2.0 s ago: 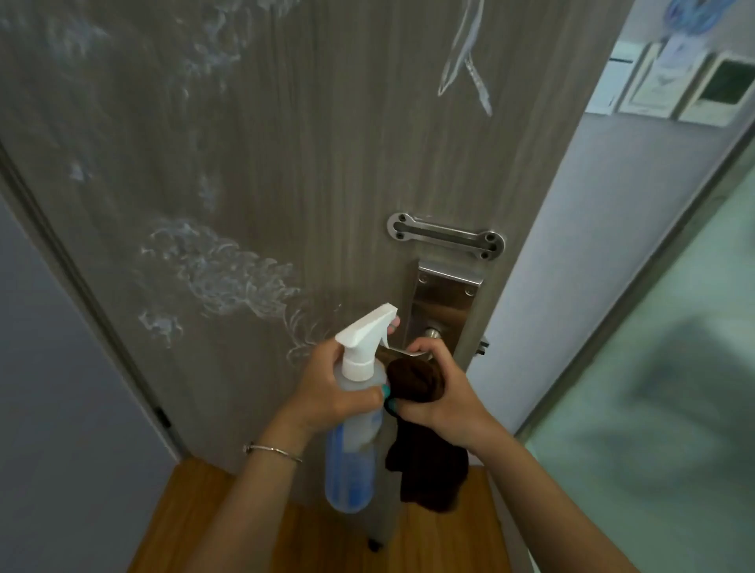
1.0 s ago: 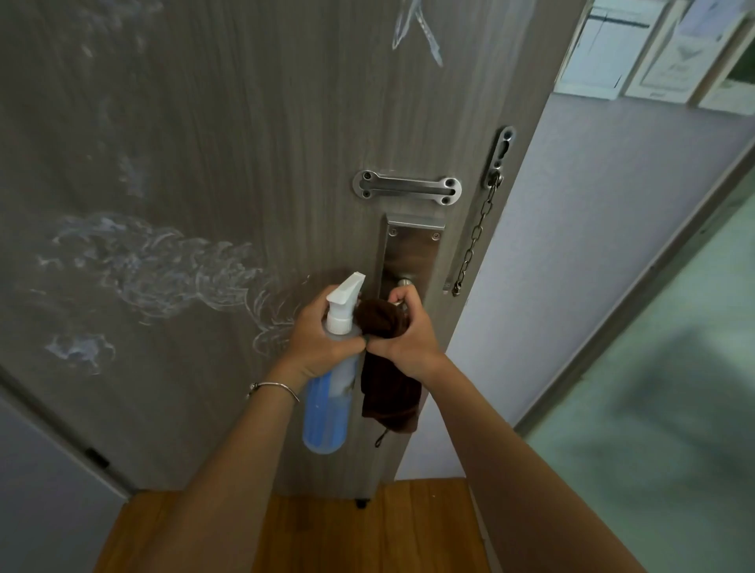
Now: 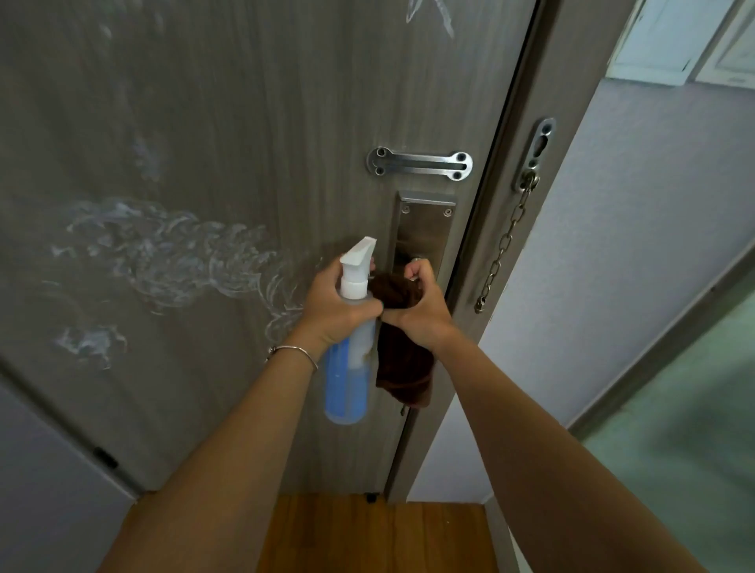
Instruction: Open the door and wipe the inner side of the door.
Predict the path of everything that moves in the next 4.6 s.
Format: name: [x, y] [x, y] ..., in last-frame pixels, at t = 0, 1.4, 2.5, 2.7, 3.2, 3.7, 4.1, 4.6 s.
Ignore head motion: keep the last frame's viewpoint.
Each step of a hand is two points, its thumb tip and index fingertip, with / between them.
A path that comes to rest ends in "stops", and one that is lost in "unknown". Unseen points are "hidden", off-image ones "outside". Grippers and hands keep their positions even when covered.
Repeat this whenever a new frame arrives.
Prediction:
spray bottle with blue liquid: [350, 345] hidden hidden outside hidden hidden hidden hidden
dark brown cloth: [402, 345] hidden outside outside outside outside outside outside
gray-brown wooden door: [254, 189] outside stops

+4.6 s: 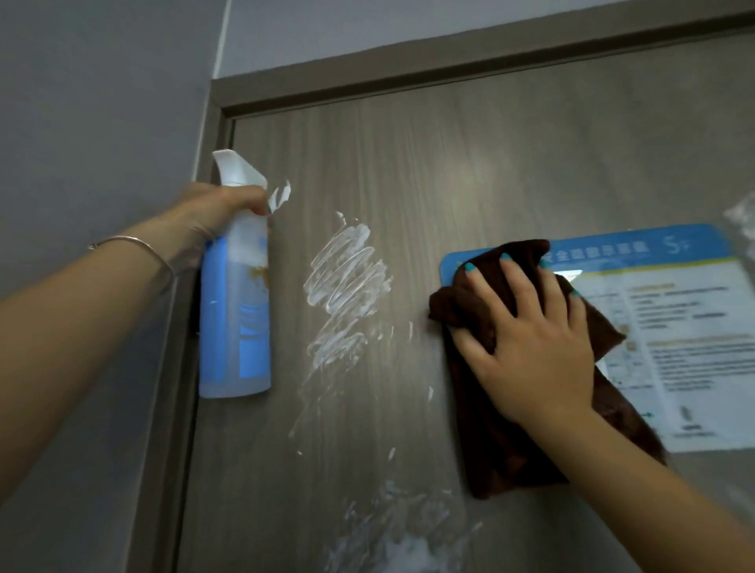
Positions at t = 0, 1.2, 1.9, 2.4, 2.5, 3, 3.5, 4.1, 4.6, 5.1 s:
spray bottle with blue liquid: [236, 284] [205, 387] [200, 396] [202, 396] [201, 394] [195, 401] [190, 393] [191, 393] [191, 400] [193, 379]
dark brown cloth: [525, 369] [370, 392] [311, 218] [321, 231] [322, 198] [333, 224] [293, 189] [312, 170] [344, 190] [294, 175]
left hand: [267, 209]/[267, 213] [244, 286]/[237, 284] [236, 299]/[231, 295] [236, 296]/[230, 291] [233, 297]/[229, 292] [234, 301]/[231, 296] [230, 298]/[226, 296] [232, 302]/[222, 298] [232, 304]/[232, 299] [230, 304]/[228, 305]
right hand: [459, 321]/[474, 267] [295, 381]/[305, 328] [256, 193]/[260, 159] [272, 212]/[265, 174] [273, 179]/[277, 145] [286, 206]/[274, 171] [236, 173]/[241, 138] [267, 144]/[274, 113] [295, 174]/[284, 142] [243, 156]/[242, 126]

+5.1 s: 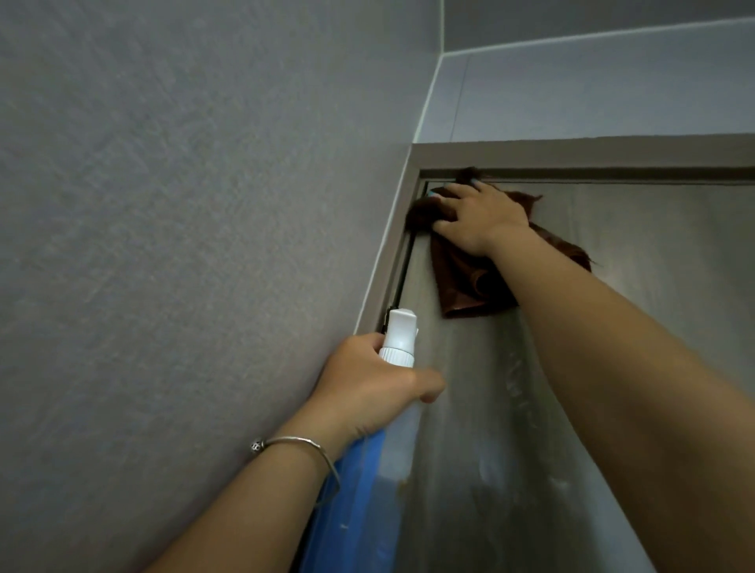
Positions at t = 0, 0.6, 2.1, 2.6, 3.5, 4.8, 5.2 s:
spray bottle with blue liquid: [366, 467] [361, 474] [540, 555] outside outside outside outside
dark brown cloth: [478, 246] [481, 256] outside outside outside [601, 341] [647, 547]
left hand: [434, 388]/[411, 379] [436, 389]/[417, 374] [627, 414]/[595, 389] [630, 453]/[590, 428] [486, 487]/[450, 451] [462, 490]/[440, 463] [459, 484]/[438, 461]
right hand: [435, 218]/[437, 189] [443, 228]/[445, 200] outside/[746, 465] outside/[754, 484] [487, 517]/[517, 429] [546, 298]/[564, 254] [558, 451]/[588, 379]

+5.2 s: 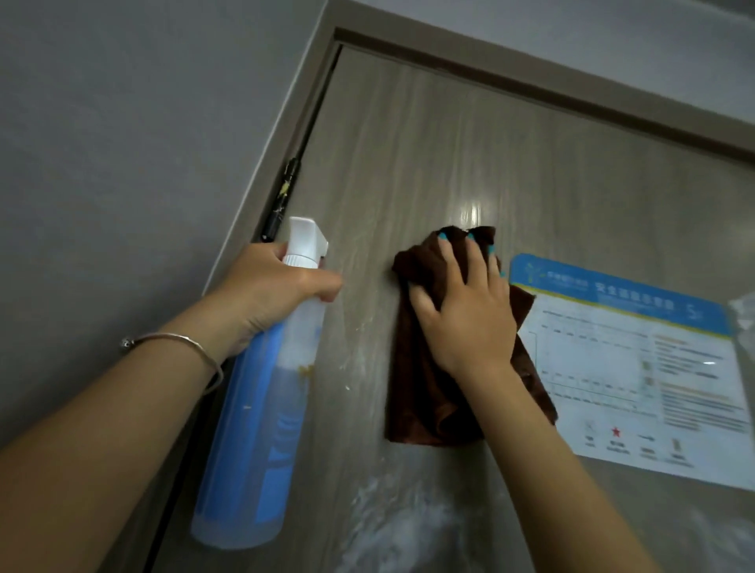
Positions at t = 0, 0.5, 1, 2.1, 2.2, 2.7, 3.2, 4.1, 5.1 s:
spray bottle with blue liquid: [265, 390] [269, 395] [268, 391] [246, 395] [249, 394] [255, 395] [257, 395] [241, 396] [213, 454]
dark brown cloth: [458, 339] [497, 223] [466, 238] [427, 384] [469, 387] [410, 416] [392, 438] [411, 330] [390, 286]
left hand: [340, 284]/[325, 282] [339, 288]/[328, 285] [341, 287]/[328, 284] [342, 310]/[320, 292] [338, 310]/[321, 293] [335, 306]/[323, 291] [339, 307]/[323, 290] [341, 311]/[321, 293] [319, 329]/[288, 287]
right hand: [416, 282]/[446, 235] [472, 179]/[499, 150] [424, 193]/[446, 155] [382, 345]/[391, 288] [422, 343]/[437, 288] [358, 377]/[370, 308] [344, 399]/[357, 328] [361, 294]/[374, 238] [340, 248]/[340, 200]

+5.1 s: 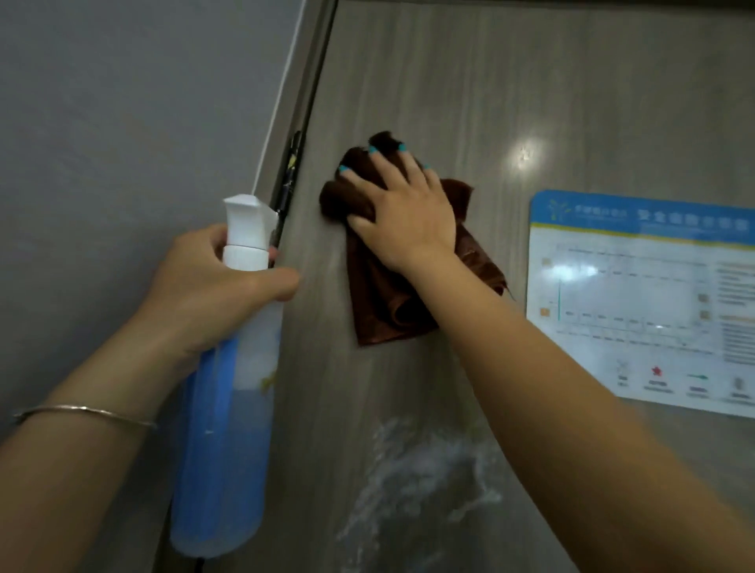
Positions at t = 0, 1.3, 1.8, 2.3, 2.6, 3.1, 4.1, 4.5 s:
spray bottle with blue liquid: [230, 390] outside outside outside outside outside outside outside
dark brown cloth: [403, 242] outside [622, 571] outside outside [619, 570] [410, 554] outside
left hand: [302, 284]/[287, 252] outside outside outside outside/[465, 550] outside outside outside
right hand: [349, 211]/[344, 164] [552, 520]/[569, 449] [552, 523]/[572, 449] [555, 525]/[572, 449] [555, 523]/[572, 450] [550, 521]/[569, 451] [354, 523]/[377, 443] outside/[345, 533]

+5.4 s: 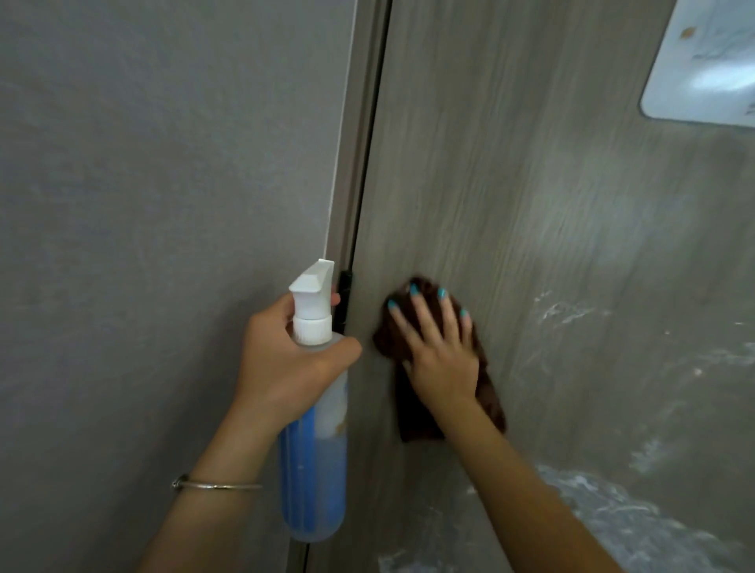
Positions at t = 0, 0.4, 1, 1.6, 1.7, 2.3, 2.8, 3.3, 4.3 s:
spray bottle with blue liquid: [314, 416] [327, 403] [360, 418] [430, 428] [438, 422] [479, 421] [475, 439] [452, 451] [434, 498]
dark brown cloth: [435, 360] [444, 234] [451, 319] [503, 394] [535, 340] [548, 404] [595, 336] [623, 264] [599, 300]
left hand: [350, 341]/[344, 294] [361, 342]/[354, 302] [398, 357]/[386, 323] [461, 371]/[446, 347] [466, 364]/[450, 342] [506, 361]/[494, 338] [497, 379]/[487, 336] [474, 393]/[460, 344] [467, 430]/[450, 366]
right hand: [410, 349]/[401, 300] [409, 223]/[420, 166] [423, 316]/[416, 263] [468, 379]/[465, 333] [495, 335]/[500, 276] [519, 385]/[524, 338] [560, 326]/[578, 267] [581, 253]/[591, 192] [569, 290]/[579, 234]

